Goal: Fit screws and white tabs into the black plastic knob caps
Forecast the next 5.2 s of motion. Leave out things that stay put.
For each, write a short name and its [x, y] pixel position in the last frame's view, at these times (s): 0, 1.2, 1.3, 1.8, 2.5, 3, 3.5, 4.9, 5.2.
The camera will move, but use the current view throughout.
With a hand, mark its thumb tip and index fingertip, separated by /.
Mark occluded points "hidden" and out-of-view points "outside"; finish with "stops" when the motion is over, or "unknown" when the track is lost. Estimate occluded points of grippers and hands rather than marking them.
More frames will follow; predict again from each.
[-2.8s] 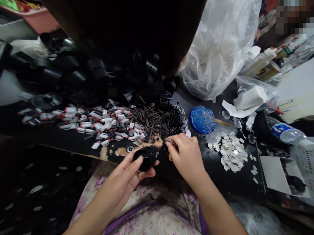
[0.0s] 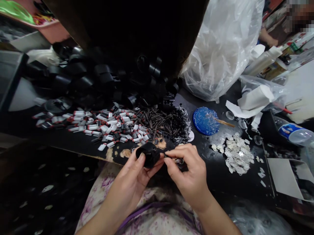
black plastic knob cap: [148, 155] [145, 155] [143, 155] [151, 160] [150, 155] [146, 152] [153, 152] [163, 157] [161, 155]
small metal hand tool: [180, 161] [165, 156] [164, 156] [167, 162] [180, 141] [174, 148] [178, 157] [193, 153] [186, 159]
flat white tab: hidden hidden hidden hidden hidden hidden hidden [186, 158] [173, 156]
left hand: [148, 151]/[149, 148] [144, 150]/[149, 149] [143, 150]/[148, 148] [149, 156]/[155, 150] [149, 152]/[151, 147] [148, 148]/[151, 143] [154, 151]/[154, 145] [159, 158]/[162, 155] [155, 155]/[160, 149]
right hand: [166, 157]/[165, 156] [166, 164]/[160, 153] [164, 165]/[159, 152] [165, 168]/[164, 161] [180, 140]/[180, 143] [172, 147]/[172, 150] [168, 155]/[168, 158] [192, 151]/[190, 152] [178, 154]/[180, 159]

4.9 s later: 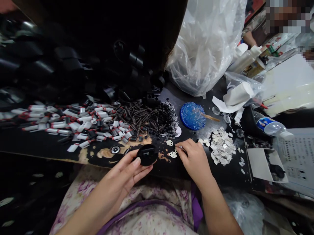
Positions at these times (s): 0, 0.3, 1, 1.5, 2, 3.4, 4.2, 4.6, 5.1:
black plastic knob cap: [147, 155] [144, 153] [141, 150] [142, 155] hidden hidden hidden hidden hidden
black plastic knob cap: hidden hidden hidden hidden hidden [121, 159] [103, 136] [105, 142] [51, 133]
small metal hand tool: [181, 149] [172, 155] [159, 165] [157, 175] [152, 162] [145, 158] [136, 131] [137, 142] [138, 110]
flat white tab: [173, 155] [159, 154] [147, 155] [147, 158] hidden hidden hidden hidden hidden
left hand: [142, 157]/[147, 153] [137, 154]/[144, 147] [137, 156]/[139, 149] [143, 155]/[139, 154] unknown
right hand: [179, 148]/[177, 148] [165, 152]/[166, 156] [149, 159]/[146, 161] [150, 165]/[143, 166] [130, 168]/[121, 167] [126, 160]/[123, 156] [134, 133]/[134, 131] [129, 141]/[125, 138] [128, 114]/[131, 108]

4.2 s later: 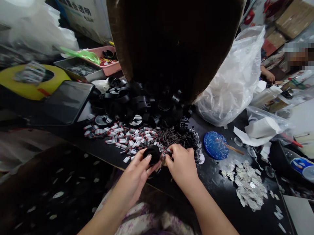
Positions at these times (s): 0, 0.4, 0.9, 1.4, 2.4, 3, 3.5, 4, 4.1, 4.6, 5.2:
black plastic knob cap: [152, 155] [154, 160] [126, 148] [152, 138] [165, 166] [173, 164] [174, 164] [185, 169] [185, 169] [184, 177] [169, 172]
small metal hand tool: [169, 153] [171, 163] [174, 136] [177, 143] [192, 174] [230, 157] [233, 158] [218, 173] [217, 174] [213, 185] [187, 164]
small white and red insert: hidden [167, 159] hidden hidden [179, 167] hidden hidden hidden hidden hidden hidden
small dark screw: hidden hidden hidden hidden hidden [223, 152] [223, 151] [200, 169] [199, 169] [194, 177] hidden
left hand: [151, 152]/[153, 148] [153, 158]/[154, 153] [129, 148]/[128, 144] [152, 138]/[150, 133] [167, 164]/[164, 157] [176, 162]/[171, 153] [177, 163]/[172, 157] [188, 167]/[189, 164] [187, 168]/[189, 165] [184, 175]/[185, 168] [168, 170]/[171, 166]
right hand: [168, 154]/[168, 152] [165, 161]/[163, 158] [167, 138]/[168, 134] [174, 143]/[170, 141] [181, 170]/[182, 169] [225, 154]/[225, 155] [226, 153]/[226, 155] [205, 166]/[205, 169] [203, 167]/[203, 169] [197, 184]/[193, 179] [184, 163]/[186, 164]

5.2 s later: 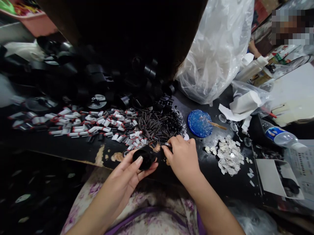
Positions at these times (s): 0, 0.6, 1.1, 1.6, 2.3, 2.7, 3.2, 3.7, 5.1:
black plastic knob cap: [145, 157] [148, 153] [146, 155] [150, 159] [151, 165] [139, 158] [147, 164] [148, 161] [148, 154]
small metal hand tool: [168, 146] [171, 163] [175, 159] [178, 165] [172, 170] [161, 160] [167, 169] [179, 152] [170, 156]
left hand: [143, 155]/[147, 151] [150, 150]/[151, 149] [146, 154]/[146, 148] [148, 155]/[150, 150] [152, 157]/[156, 153] [138, 153]/[142, 149] [145, 162]/[151, 153] [146, 160]/[146, 150] [149, 151]/[151, 146]
right hand: [165, 146]/[168, 146] [164, 157]/[159, 154] [163, 153]/[163, 153] [164, 159]/[162, 158] [160, 165]/[158, 165] [161, 170]/[152, 158] [164, 172]/[159, 176] [180, 153]/[175, 151] [166, 154]/[166, 156]

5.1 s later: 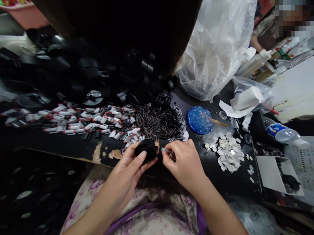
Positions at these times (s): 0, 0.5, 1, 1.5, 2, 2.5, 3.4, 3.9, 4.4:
black plastic knob cap: [146, 151] [147, 152] [157, 153] [160, 157] [161, 155] [160, 158] [153, 151] [151, 148] [158, 153]
small metal hand tool: [169, 153] [173, 158] [167, 161] [168, 162] [175, 165] [170, 167] [181, 151] [175, 165] [171, 168]
flat white tab: [174, 149] [174, 149] [174, 149] [174, 149] [174, 149] [174, 149] [174, 152] [161, 158] [161, 157]
left hand: [147, 148]/[149, 143] [146, 149]/[149, 142] [158, 160]/[156, 153] [161, 163]/[161, 157] [161, 161]/[161, 155] [160, 165]/[161, 156] [150, 152]/[153, 149] [147, 150]/[150, 152] [154, 158]/[156, 152]
right hand: [165, 151]/[165, 153] [164, 155]/[163, 159] [166, 156]/[162, 161] [167, 159]/[165, 164] [168, 157]/[165, 160] [168, 161]/[164, 165] [175, 152]/[176, 152] [164, 160]/[162, 160] [167, 161]/[162, 162]

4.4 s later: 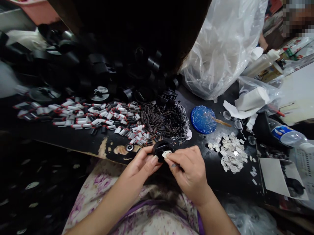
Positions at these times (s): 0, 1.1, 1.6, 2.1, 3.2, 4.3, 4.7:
black plastic knob cap: [162, 151] [74, 177] hidden hidden hidden hidden hidden
black plastic knob cap: hidden hidden hidden [118, 129] [119, 140] [134, 136] [142, 146]
small metal hand tool: [176, 166] [150, 197] [151, 174] [153, 156] [154, 130] [171, 140] [176, 148]
flat white tab: [166, 154] [78, 178] hidden hidden hidden hidden hidden
small white and red insert: hidden hidden hidden hidden hidden [151, 136] [160, 144]
left hand: [159, 155]/[160, 149] [70, 179]/[73, 173] [107, 96]/[110, 89] [111, 133]/[112, 116] [119, 138]/[123, 133] [134, 133]/[136, 130] [142, 144]/[139, 135]
right hand: [171, 159]/[167, 160] [127, 195]/[119, 192] [139, 174]/[130, 177] [139, 159]/[135, 153] [149, 132]/[149, 131] [157, 135]/[153, 132] [161, 146]/[164, 146]

